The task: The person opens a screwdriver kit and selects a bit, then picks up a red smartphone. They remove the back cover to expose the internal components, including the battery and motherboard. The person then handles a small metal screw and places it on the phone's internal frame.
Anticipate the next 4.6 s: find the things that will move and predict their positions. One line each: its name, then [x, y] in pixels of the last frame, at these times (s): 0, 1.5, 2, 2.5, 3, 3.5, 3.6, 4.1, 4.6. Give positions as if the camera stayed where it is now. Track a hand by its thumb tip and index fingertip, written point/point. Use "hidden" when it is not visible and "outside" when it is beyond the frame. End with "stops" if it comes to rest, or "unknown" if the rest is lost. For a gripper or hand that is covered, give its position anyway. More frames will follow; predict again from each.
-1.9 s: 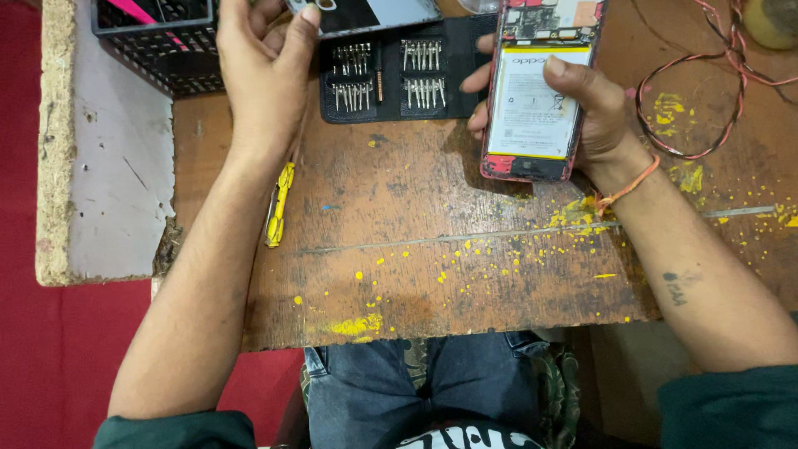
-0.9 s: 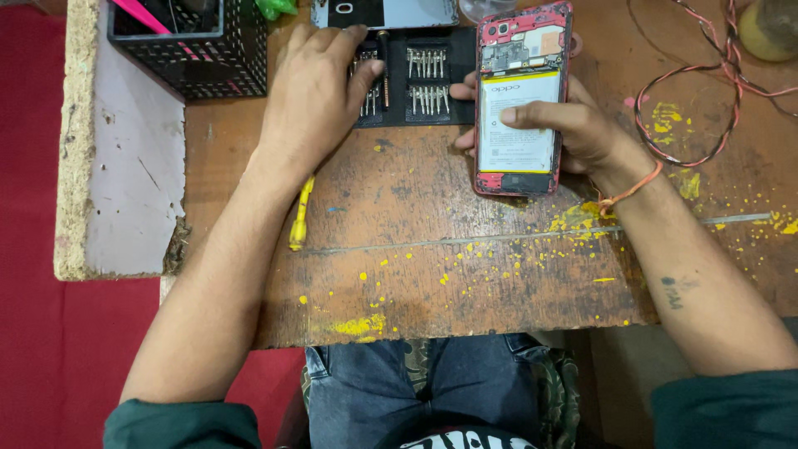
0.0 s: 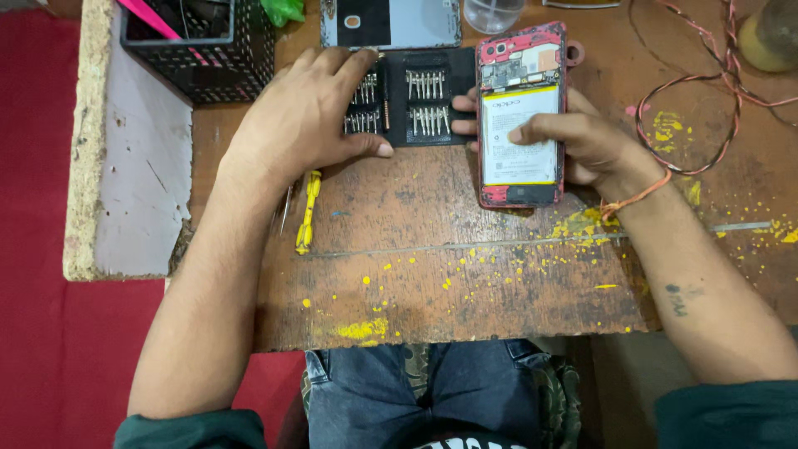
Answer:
red smartphone with exposed battery: [521, 116] [514, 113] [517, 115] [516, 118] [520, 127] [687, 25] [705, 25] [745, 19] [708, 29]
gray phone back cover: [390, 22] [390, 22] [390, 22] [390, 22] [395, 15] [412, 11] [416, 9] [577, 162] [588, 129]
left hand: [386, 157]/[366, 46] [331, 74]/[310, 32] [335, 73]/[323, 73] [318, 63]/[309, 49] [375, 45]/outside [392, 38]/[385, 31] [396, 25]/[388, 30] [549, 197]/[561, 175] [520, 143]/[531, 115]
right hand: [516, 140]/[476, 89] [513, 133]/[473, 96] [515, 131]/[477, 96] [517, 130]/[479, 87] [528, 139]/[481, 100] [710, 37]/outside [728, 34]/outside [772, 21]/outside [730, 30]/outside

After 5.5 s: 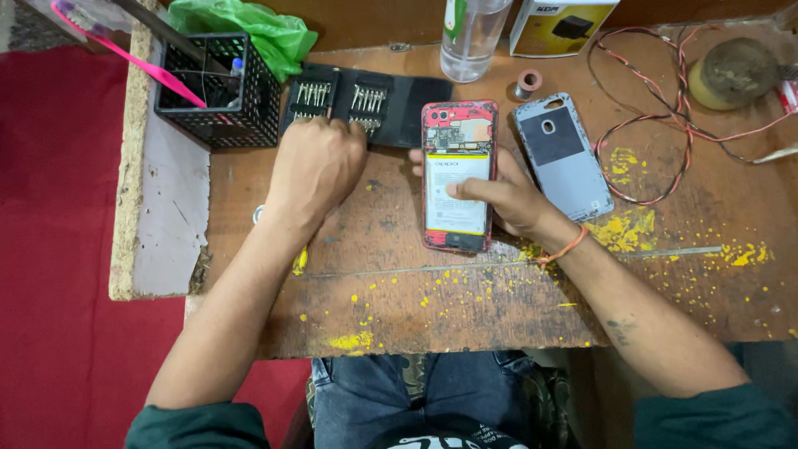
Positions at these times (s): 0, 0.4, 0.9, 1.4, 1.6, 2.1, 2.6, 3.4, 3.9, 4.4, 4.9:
red smartphone with exposed battery: [458, 177] [439, 198] [430, 190] [429, 193] [430, 195] stops
black screwdriver bit kit: [368, 106] [364, 99] [353, 124] stops
left hand: [351, 142]/[344, 148] [378, 144]/[354, 140] [408, 188]/[410, 146] [404, 191]/[401, 156] [405, 194]/[402, 157] [402, 193]/[406, 160] [393, 178]/[406, 158] stops
right hand: [454, 192]/[430, 154] [451, 201]/[445, 126] [449, 196]/[446, 125] [461, 188]/[447, 159] [465, 180]/[451, 161] [461, 178]/[450, 162] [461, 173]/[451, 164] [467, 175]/[453, 163] [478, 179]/[453, 160] [480, 178]/[455, 161] [472, 189]/[448, 162]

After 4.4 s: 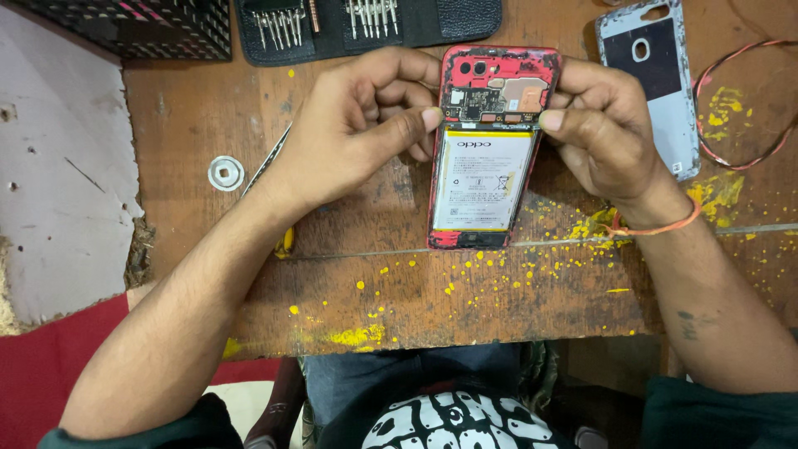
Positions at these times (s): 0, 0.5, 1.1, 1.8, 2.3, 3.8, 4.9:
left hand: [434, 118]/[450, 80] [436, 122]/[444, 86] [434, 128]/[440, 92] [420, 141]/[448, 76] [423, 142]/[449, 75] [433, 179]/[453, 54] [432, 137]/[448, 53]
right hand: [558, 119]/[518, 86] [548, 138]/[508, 87] [539, 155]/[504, 99] [538, 152]/[507, 93] [540, 151]/[510, 88] [561, 150]/[542, 103] [554, 145]/[533, 100]

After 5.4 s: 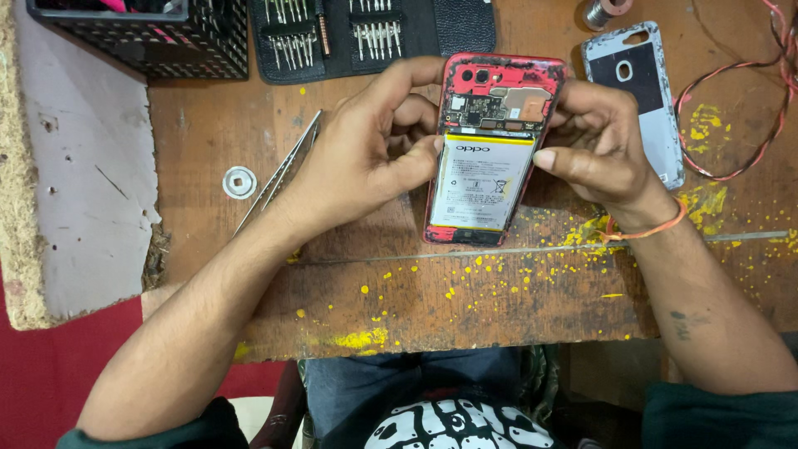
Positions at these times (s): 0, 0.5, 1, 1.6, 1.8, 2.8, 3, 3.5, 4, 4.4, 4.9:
red smartphone with exposed battery: [489, 151] [482, 144] [482, 144] [492, 132] [490, 135] [481, 150] [482, 151] [482, 130] [475, 115] [475, 116] [482, 121]
left hand: [434, 146]/[447, 67] [426, 138]/[440, 62] [427, 136]/[439, 61] [488, 229]/[468, 81] [477, 215]/[482, 96] [452, 208]/[493, 118] [452, 211]/[494, 119] [469, 199]/[476, 89] [481, 198]/[461, 72] [482, 184]/[454, 68] [480, 161]/[433, 45]
right hand: [546, 160]/[525, 117] [530, 168]/[503, 96] [526, 167]/[502, 99] [509, 173]/[553, 27] [497, 165]/[563, 35] [493, 154]/[568, 69] [493, 152]/[567, 68] [504, 161]/[566, 48] [516, 145]/[541, 44] [518, 131]/[538, 43] [524, 127]/[538, 45]

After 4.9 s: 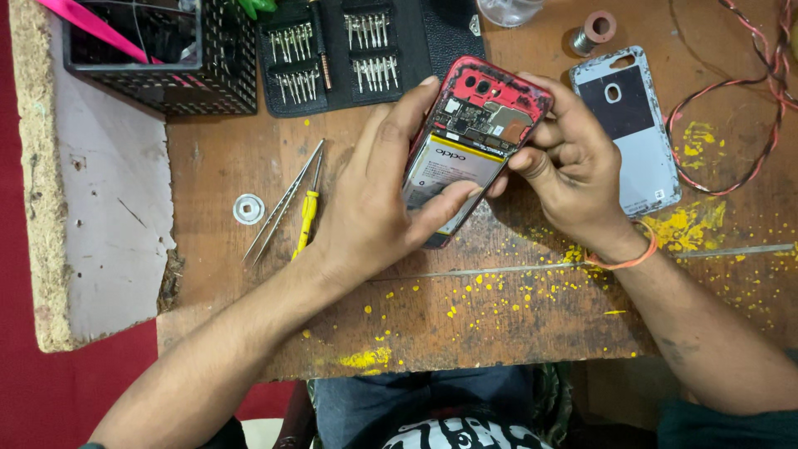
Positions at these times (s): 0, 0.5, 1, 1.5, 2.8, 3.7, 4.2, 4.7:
red smartphone with exposed battery: [471, 151] [465, 167] [464, 172] [462, 184] [461, 246] stops
small clear plastic film: hidden hidden hidden hidden [510, 142] hidden hidden [530, 346]
left hand: [471, 188]/[420, 88] [453, 176]/[415, 101] [431, 163]/[414, 123] [416, 126]/[402, 134] [435, 139]/[404, 147] [384, 363]/[363, 348] [472, 389]/[402, 304] [485, 334]/[460, 268]
right hand: [512, 155]/[523, 79] [516, 152]/[520, 82] [516, 153]/[516, 88] [508, 150]/[504, 106] [549, 146]/[546, 128] [520, 339]/[534, 318] [526, 346]/[539, 321] [573, 356]/[572, 308]

